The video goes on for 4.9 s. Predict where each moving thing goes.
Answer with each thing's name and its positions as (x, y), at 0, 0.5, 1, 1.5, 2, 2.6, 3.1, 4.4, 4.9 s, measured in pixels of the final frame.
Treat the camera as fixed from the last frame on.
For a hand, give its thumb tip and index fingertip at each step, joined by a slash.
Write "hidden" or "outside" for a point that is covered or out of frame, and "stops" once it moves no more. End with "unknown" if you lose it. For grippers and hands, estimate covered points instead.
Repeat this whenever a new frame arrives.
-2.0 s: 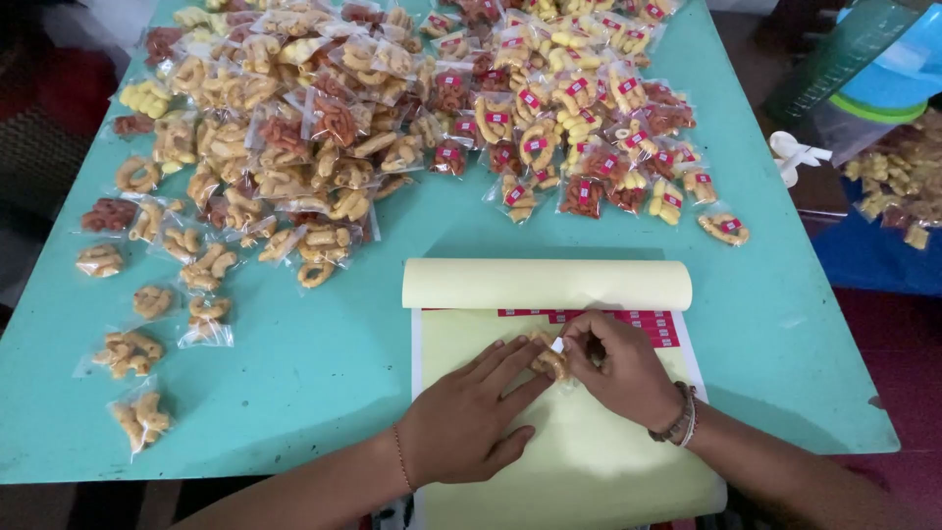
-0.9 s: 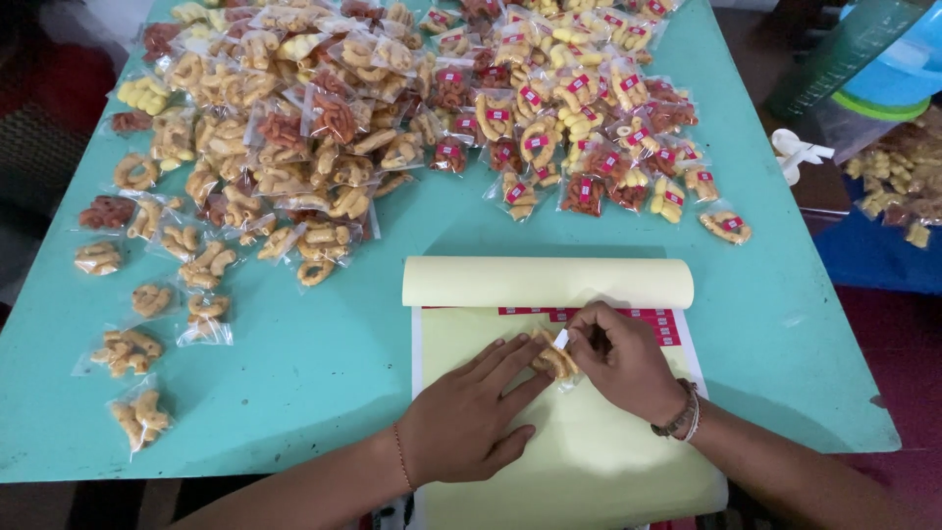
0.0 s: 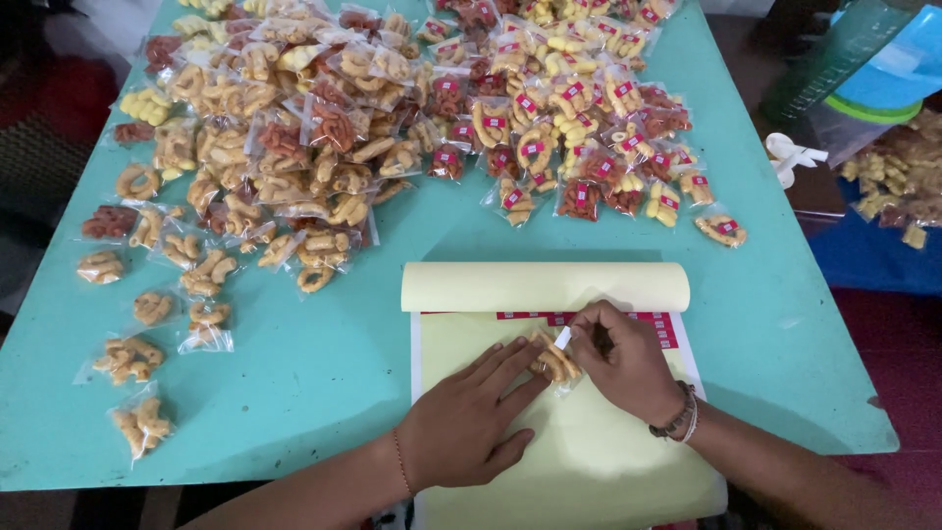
clear packet of tan snacks: (556, 362) (554, 360) (550, 358) (549, 364) (551, 379) stops
small red label sticker: (564, 337) (569, 329) (568, 330) (573, 335) (552, 357) (550, 360) (550, 365) stops
right hand: (575, 334)/(580, 338) (582, 328)/(582, 331) (584, 330)/(580, 331) (590, 329)/(585, 338) (567, 352)/(564, 361) (560, 364)/(560, 363) (560, 371)/(561, 369) (556, 375)/(561, 375) (552, 377)/(560, 378)

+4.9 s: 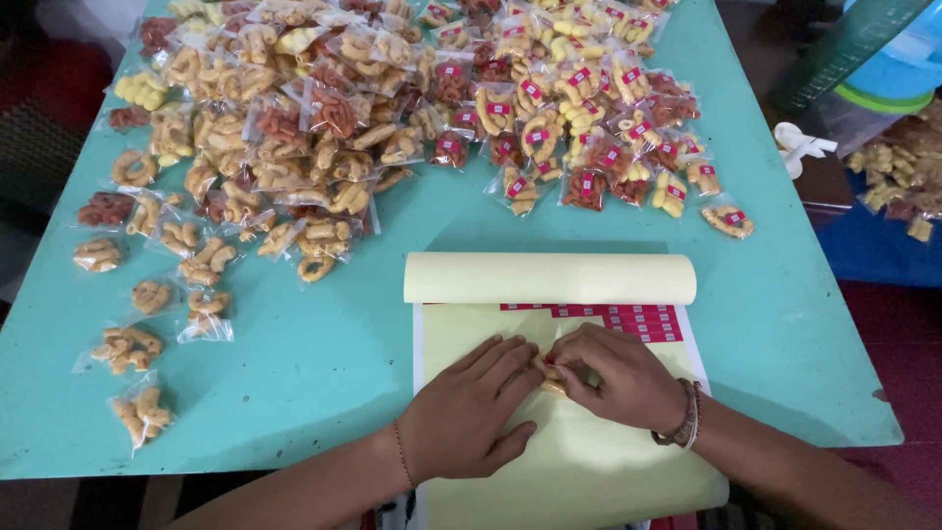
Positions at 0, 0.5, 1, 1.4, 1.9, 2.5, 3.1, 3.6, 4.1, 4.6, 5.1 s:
clear packet of tan snacks: (551, 377) (550, 377) (551, 379) (552, 379) (555, 379) (553, 378) (554, 377) (552, 378) (553, 380) (555, 363) (677, 193)
small red label sticker: (549, 359) (551, 359) (551, 366) (552, 371) (552, 379) (547, 375) (546, 377) (545, 378) (546, 374) (559, 362) (680, 201)
left hand: (533, 426)/(544, 376) (534, 426)/(543, 376) (534, 426)/(544, 372) (534, 426)/(545, 374) (535, 425)/(543, 373) (534, 425)/(536, 375) (534, 425)/(537, 376) (535, 423)/(538, 373) (533, 424)/(538, 376) (481, 367)/(506, 354) (489, 377)/(504, 363)
right hand: (555, 368)/(563, 369) (557, 373)/(561, 373) (555, 377)/(554, 370) (553, 381)/(551, 372) (553, 387)/(548, 374) (555, 394)/(551, 384) (563, 428)/(548, 396) (574, 447)/(542, 389) (574, 418)/(537, 390) (567, 392)/(556, 386) (652, 214)/(677, 156)

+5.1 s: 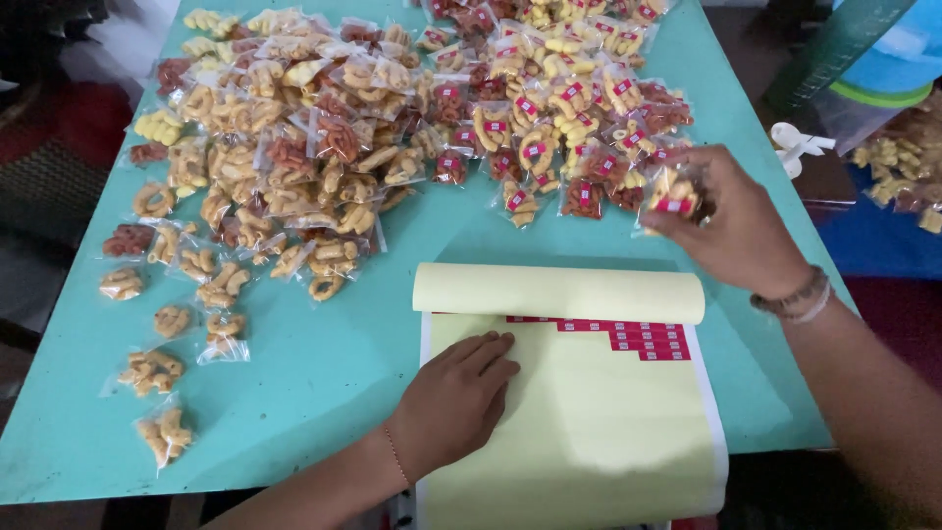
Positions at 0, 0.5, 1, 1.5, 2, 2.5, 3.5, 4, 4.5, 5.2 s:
clear packet of tan snacks: (671, 199) (653, 128) (672, 156) stops
clear packet of tan snacks: (224, 334) (224, 334) (224, 334) (224, 334) (224, 334) (243, 325) (366, 301) (527, 371) (535, 368) (534, 366)
small red label sticker: (674, 206) (657, 128) (676, 157) stops
left hand: (497, 386)/(511, 372) (490, 387)/(509, 366) (491, 392)/(507, 363) (424, 314)/(405, 305) (236, 344)/(198, 318) (264, 346)/(209, 345) (365, 311)/(359, 303) (492, 367)/(514, 378) (508, 410)/(528, 376) (506, 402)/(528, 374)
right hand: (648, 220)/(669, 163) (640, 140)/(665, 104) (676, 122)/(707, 75) (629, 358)/(635, 342) (638, 341)/(647, 355) (639, 348)/(648, 356) (637, 346)/(645, 355) (641, 344)/(652, 359) stops

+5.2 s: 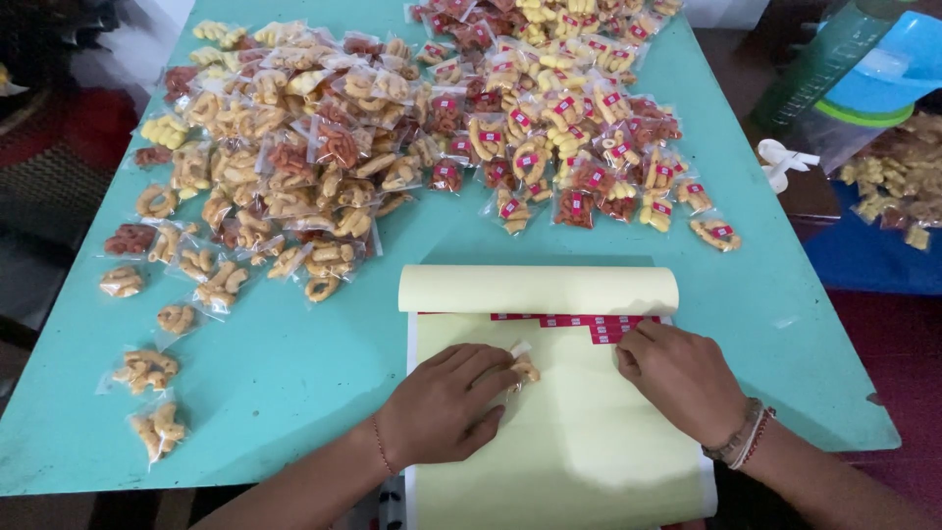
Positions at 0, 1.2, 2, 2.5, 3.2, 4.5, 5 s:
clear packet of tan snacks: (523, 368) (523, 367) (528, 360) (549, 366) (520, 363) (561, 380) (555, 384)
small red label sticker: hidden (629, 345) hidden hidden hidden (584, 349) (568, 367)
left hand: (496, 406)/(518, 377) (496, 404)/(518, 375) (497, 397)/(525, 367) (534, 427)/(547, 376) (505, 372)/(521, 368) (541, 471)/(560, 393) (539, 471)/(564, 395)
right hand: (631, 347)/(643, 367) (639, 350)/(633, 347) (628, 352)/(637, 356) (631, 348)/(639, 343) (631, 347)/(636, 342) (587, 365)/(588, 354) (573, 384)/(575, 374)

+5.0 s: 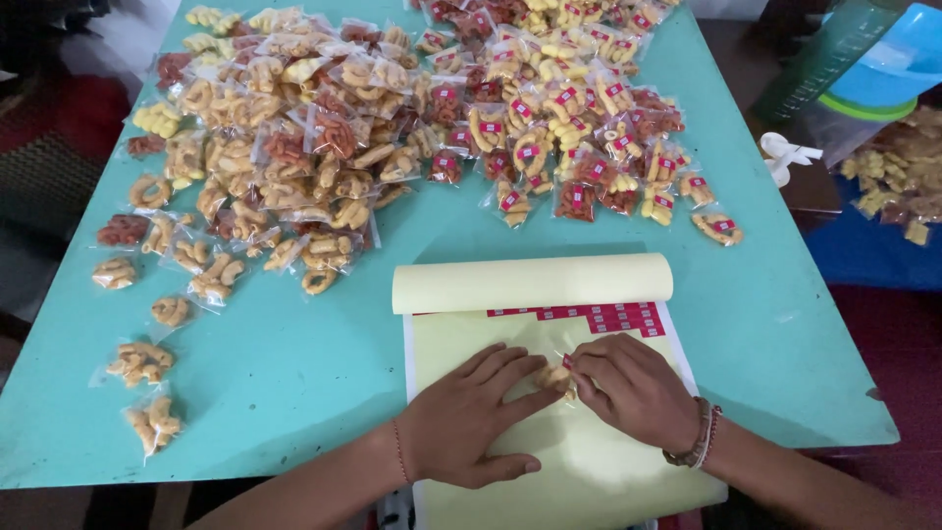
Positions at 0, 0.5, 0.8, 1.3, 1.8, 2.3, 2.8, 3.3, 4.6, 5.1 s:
small red label sticker: (568, 361) (566, 374) (563, 374) (563, 376) (563, 377) (562, 377) (560, 381) (557, 382) (558, 380) (557, 388)
right hand: (573, 377)/(575, 367) (572, 385)/(573, 378) (571, 386)/(570, 377) (569, 387)/(569, 377) (569, 385)/(568, 379) (569, 387)/(566, 379) (566, 391)/(563, 381) (566, 391)/(562, 383) (567, 410)/(555, 373) (571, 413)/(558, 378)

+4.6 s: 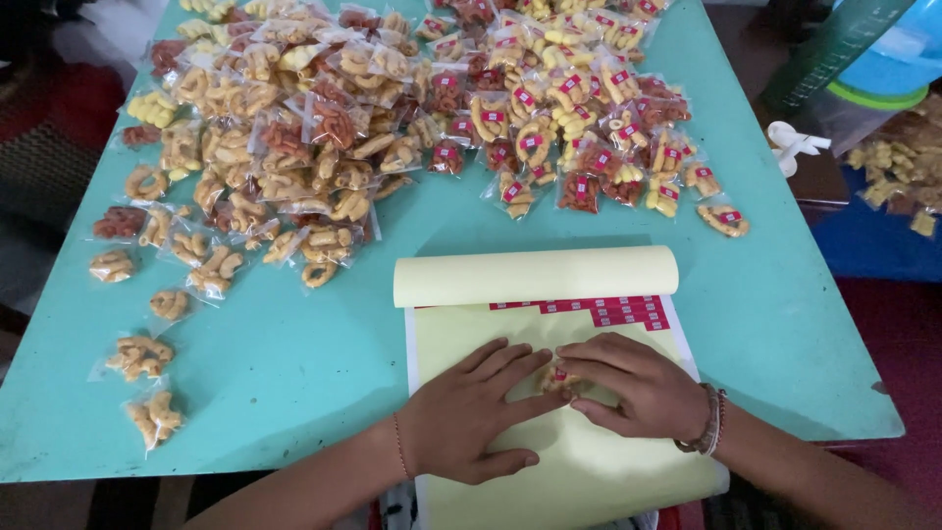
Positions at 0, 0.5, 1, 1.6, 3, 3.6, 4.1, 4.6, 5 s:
clear packet of tan snacks: (559, 381) (558, 385) (558, 387) (555, 391) (553, 385) (558, 384) (567, 356) (610, 172) (593, 129)
small red label sticker: (561, 374) (560, 383) (559, 386) (557, 383) (557, 381) (563, 381) (573, 347) (617, 169) hidden
left hand: (539, 458)/(572, 394) (537, 456)/(570, 398) (535, 452)/(570, 401) (528, 455)/(561, 410) (522, 437)/(543, 381) (524, 437)/(547, 378) (533, 417)/(511, 418) (511, 427)/(509, 387) (358, 283)/(328, 259)
right hand: (570, 404)/(558, 367) (574, 407)/(561, 372) (576, 403)/(556, 377) (564, 406)/(555, 383) (571, 413)/(561, 397) (578, 417)/(577, 404) (583, 382)/(584, 353) (614, 204)/(623, 179) (586, 147)/(600, 128)

